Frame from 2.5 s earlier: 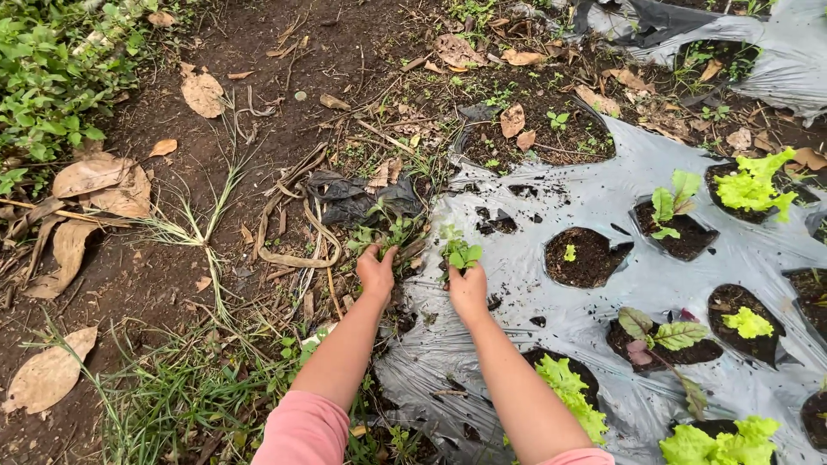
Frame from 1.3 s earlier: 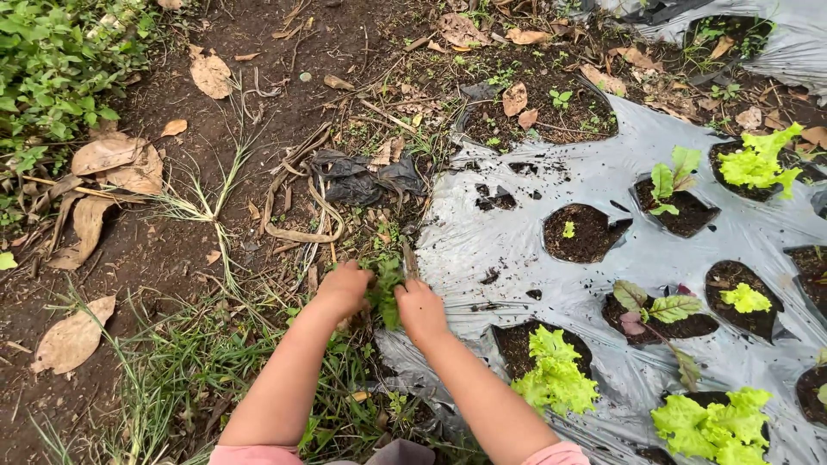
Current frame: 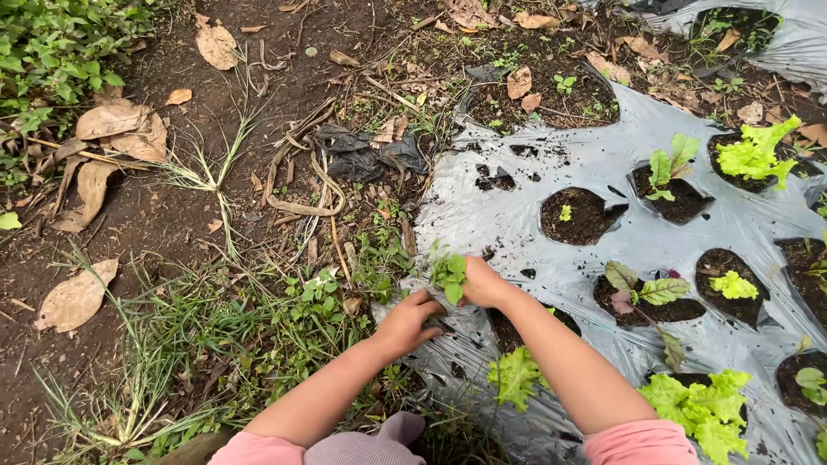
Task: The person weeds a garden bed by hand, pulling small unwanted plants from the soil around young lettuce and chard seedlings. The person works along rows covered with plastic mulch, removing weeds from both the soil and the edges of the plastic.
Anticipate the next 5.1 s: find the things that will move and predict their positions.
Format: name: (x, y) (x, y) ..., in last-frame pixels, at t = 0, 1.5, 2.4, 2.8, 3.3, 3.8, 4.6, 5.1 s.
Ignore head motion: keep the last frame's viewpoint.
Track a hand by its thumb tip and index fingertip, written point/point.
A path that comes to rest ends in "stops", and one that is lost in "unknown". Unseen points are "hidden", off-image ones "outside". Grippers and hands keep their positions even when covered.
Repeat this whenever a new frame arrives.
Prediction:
bunch of leafy green weeds: (448, 274) (349, 372) hidden hidden hidden hidden hidden hidden
left hand: (440, 332)/(440, 315) (352, 278)/(351, 267) (472, 299)/(473, 295) (501, 311)/(502, 303) (501, 302)/(507, 292) (512, 320)/(511, 317) (497, 317)/(504, 305) (501, 269)/(505, 262)
right hand: (445, 291)/(445, 284) (412, 281)/(409, 264) (539, 284)/(535, 282) (547, 310)/(545, 309) (522, 297)/(516, 291) (563, 329)/(562, 329) (578, 247)/(576, 238) (591, 215)/(587, 211)

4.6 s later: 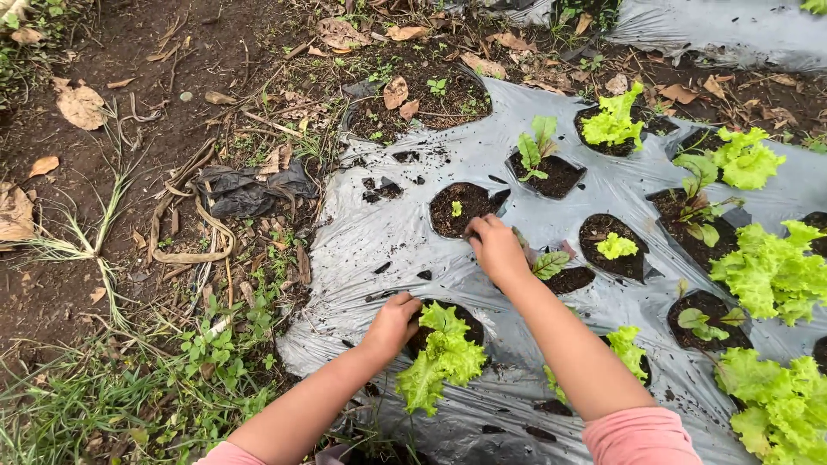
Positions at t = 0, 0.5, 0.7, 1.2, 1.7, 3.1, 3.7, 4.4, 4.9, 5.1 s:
left hand: (416, 325)/(419, 311) (404, 277)/(405, 270) (417, 240)/(418, 235) (443, 218)/(447, 213) (447, 241)/(450, 234) (253, 313)/(255, 296) (369, 330)/(352, 289) (385, 333)/(367, 306) (411, 305)/(405, 285) (409, 301)/(406, 284)
right hand: (472, 240)/(468, 232) (487, 206)/(483, 203) (447, 196)/(445, 192) (489, 212)/(486, 217) (474, 219)/(472, 225) (291, 337)/(282, 336) (385, 303)/(377, 301) (422, 299)/(420, 294) (433, 290)/(433, 281) (435, 289)/(417, 280)

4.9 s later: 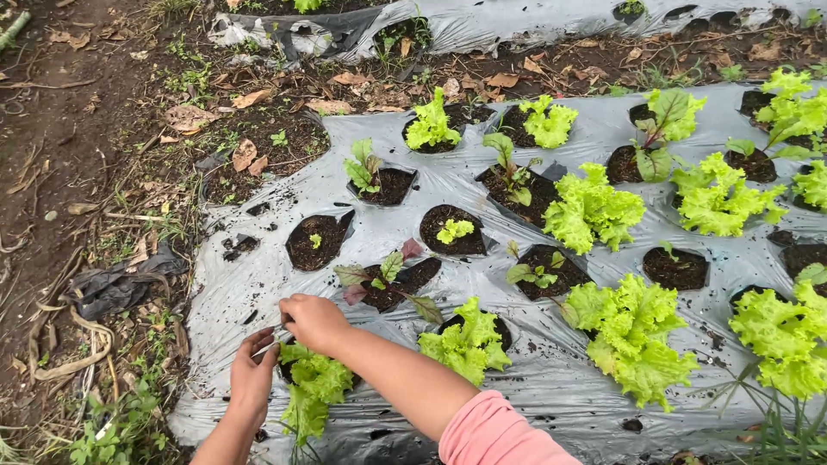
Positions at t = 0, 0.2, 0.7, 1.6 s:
right hand: (288, 327)/(286, 318) (294, 325)/(276, 321) (468, 234)/(470, 235) (446, 244)/(443, 230)

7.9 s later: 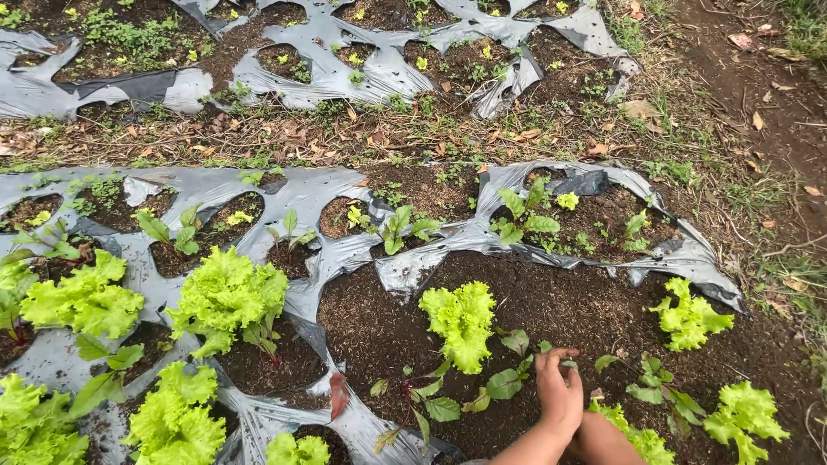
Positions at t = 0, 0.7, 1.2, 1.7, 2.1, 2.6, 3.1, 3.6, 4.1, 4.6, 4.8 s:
left hand: (576, 373)/(576, 356) (591, 400)/(587, 387) (560, 370)/(553, 352) (552, 404)/(553, 376) (542, 421)/(546, 385) (528, 409)/(544, 379) (517, 400)/(533, 372) (545, 385)/(537, 373) (600, 366)/(596, 361) (650, 323)/(648, 316) (645, 312)/(650, 303)
right hand: (576, 441)/(576, 440) (545, 453)/(540, 447) (600, 401)/(589, 380) (563, 352)/(555, 317) (605, 421)/(595, 405) (698, 458)/(697, 450) (701, 394)/(692, 389) (667, 351)/(666, 344) (629, 325)/(629, 316) (683, 359)/(682, 349) (691, 360)/(689, 352)

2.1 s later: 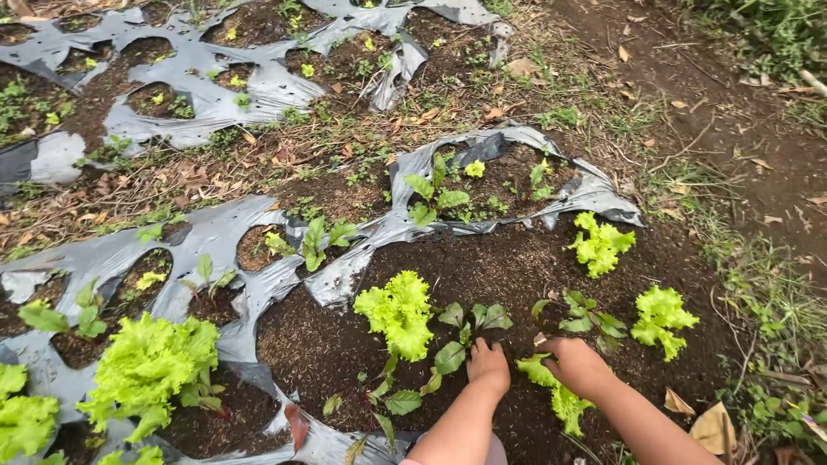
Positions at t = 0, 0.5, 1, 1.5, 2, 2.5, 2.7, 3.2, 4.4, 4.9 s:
left hand: (497, 379)/(495, 345) (485, 372)/(493, 340) (474, 367)/(483, 336) (492, 345)/(485, 337) (532, 313)/(529, 310) (568, 260)/(566, 254) (565, 251)/(567, 242) (579, 274)/(577, 268) (616, 306)/(613, 300) (615, 340)/(615, 341)
right hand: (546, 361)/(535, 350) (628, 366)/(627, 360) (627, 308)/(620, 306) (591, 279)/(589, 274) (555, 266)/(554, 259) (605, 282)/(603, 273) (612, 281)/(609, 275) (614, 267)/(612, 261) (642, 256)/(643, 245) (684, 294)/(684, 279)

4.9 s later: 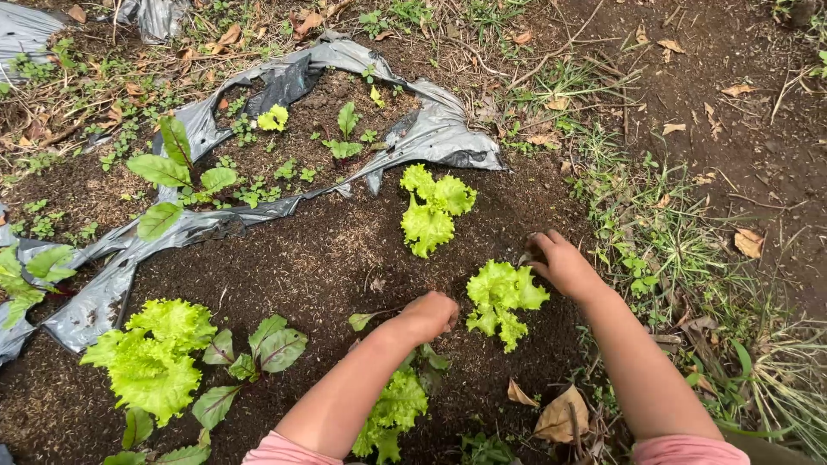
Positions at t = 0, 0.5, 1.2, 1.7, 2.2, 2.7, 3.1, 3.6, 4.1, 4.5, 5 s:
left hand: (444, 334)/(445, 334) (518, 388)/(523, 375) (502, 412)/(506, 411) (507, 399)/(510, 398) (509, 391)/(515, 389) (440, 254)/(421, 243) (427, 260)/(416, 244) (411, 271)/(415, 245) (414, 246)/(393, 256) (418, 243)/(402, 251) (423, 246)/(412, 246)
right hand: (532, 259)/(536, 238) (538, 327)/(539, 305) (568, 363)/(559, 349) (575, 278)/(572, 270) (495, 222)/(491, 211) (476, 206)/(474, 195) (522, 137)/(527, 121) (510, 124)/(507, 115) (494, 154)/(480, 144) (493, 152)/(478, 141) (491, 148)/(476, 136)

